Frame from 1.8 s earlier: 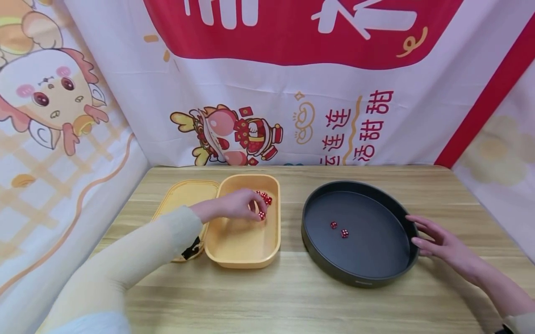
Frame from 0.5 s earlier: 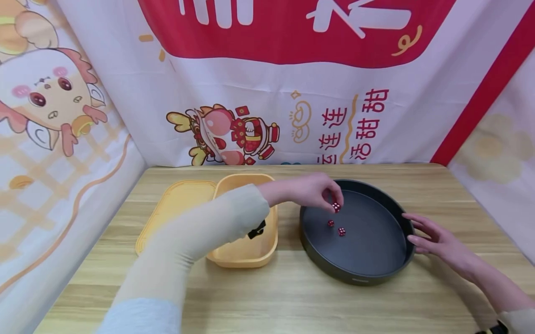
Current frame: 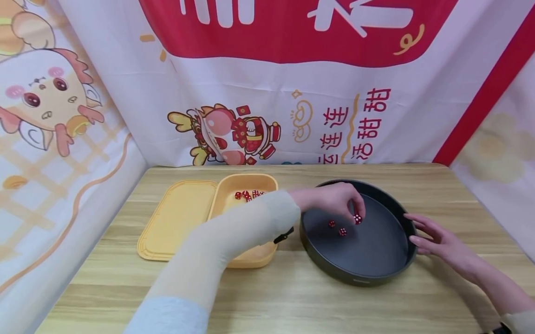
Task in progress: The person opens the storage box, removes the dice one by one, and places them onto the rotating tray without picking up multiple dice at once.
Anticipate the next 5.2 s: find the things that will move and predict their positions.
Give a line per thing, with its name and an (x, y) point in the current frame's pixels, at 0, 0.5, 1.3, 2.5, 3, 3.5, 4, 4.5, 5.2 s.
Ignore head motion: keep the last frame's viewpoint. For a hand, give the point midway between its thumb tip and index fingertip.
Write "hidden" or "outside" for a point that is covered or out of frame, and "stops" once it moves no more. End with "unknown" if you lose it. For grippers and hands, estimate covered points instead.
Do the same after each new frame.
red die with white pips: (357, 219) (356, 232) (356, 241) stops
red die with white pips: hidden (263, 203) (263, 203) (263, 203) (263, 203) (265, 208) (262, 214) (265, 204) (284, 190)
left hand: (354, 220) (352, 233) (341, 222) (265, 201) (256, 206) (260, 212) (259, 215) (262, 207) (281, 193)

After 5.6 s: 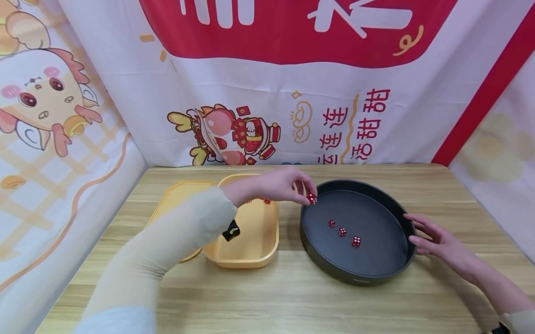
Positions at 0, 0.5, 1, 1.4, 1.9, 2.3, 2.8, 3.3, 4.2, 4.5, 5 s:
red die with white pips: (312, 199) (335, 206) (346, 212) (346, 217) stops
red die with white pips: (267, 201) (267, 201) (267, 201) (267, 201) (267, 201) (267, 201) (267, 201) (267, 201) (269, 211) (267, 215) (266, 206)
left hand: (309, 201) (331, 208) (343, 213) (342, 218) (340, 218) (328, 212) (290, 199) (262, 200) (267, 213) (266, 216) (264, 207)

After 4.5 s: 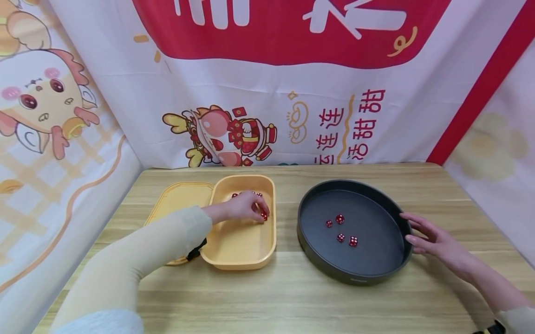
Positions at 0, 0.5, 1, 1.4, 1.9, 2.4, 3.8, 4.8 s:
red die with white pips: (264, 216) (263, 207) (277, 193) (306, 197) (331, 213) (336, 222) (330, 228) (330, 228)
left hand: (263, 218) (261, 208) (276, 194) (304, 198) (329, 214) (333, 223) (288, 204) (254, 199)

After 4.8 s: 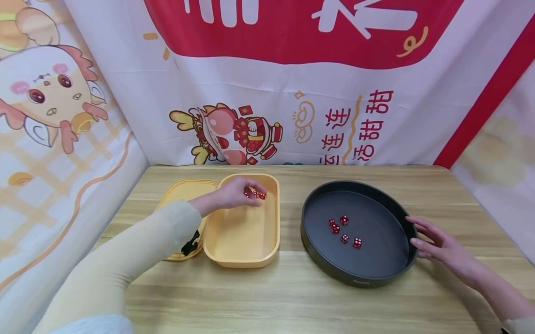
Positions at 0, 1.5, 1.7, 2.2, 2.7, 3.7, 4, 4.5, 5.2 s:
red die with white pips: hidden (253, 204) (256, 201) (268, 195) (294, 195) (331, 221) (335, 231) (335, 238) (335, 238)
left hand: (259, 198) (252, 207) (254, 203) (267, 196) (294, 196) (329, 222) (334, 231) (337, 234) (307, 208)

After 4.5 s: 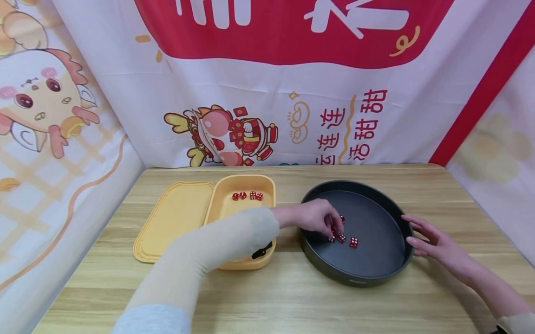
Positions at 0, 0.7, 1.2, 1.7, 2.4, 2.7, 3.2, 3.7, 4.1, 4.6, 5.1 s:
red die with white pips: (259, 197) (259, 197) (259, 197) (259, 197) (259, 197) (257, 201) (256, 208) (261, 204) (278, 201) (306, 200) (325, 202)
left hand: (333, 234) (303, 209) (270, 199) (253, 195) (258, 200) (257, 203) (255, 209) (260, 204) (276, 202) (303, 201) (323, 202)

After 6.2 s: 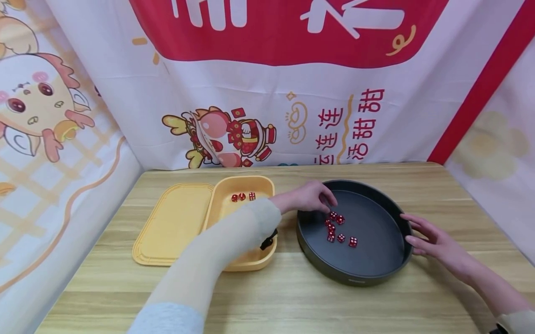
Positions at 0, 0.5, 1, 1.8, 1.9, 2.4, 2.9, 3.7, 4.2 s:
red die with white pips: (252, 196) (252, 196) (252, 196) (252, 196) (252, 196) (251, 198) (250, 204) (256, 192) (280, 195)
left hand: (328, 208) (312, 205) (279, 199) (249, 197) (249, 196) (250, 198) (249, 205) (255, 192) (279, 196)

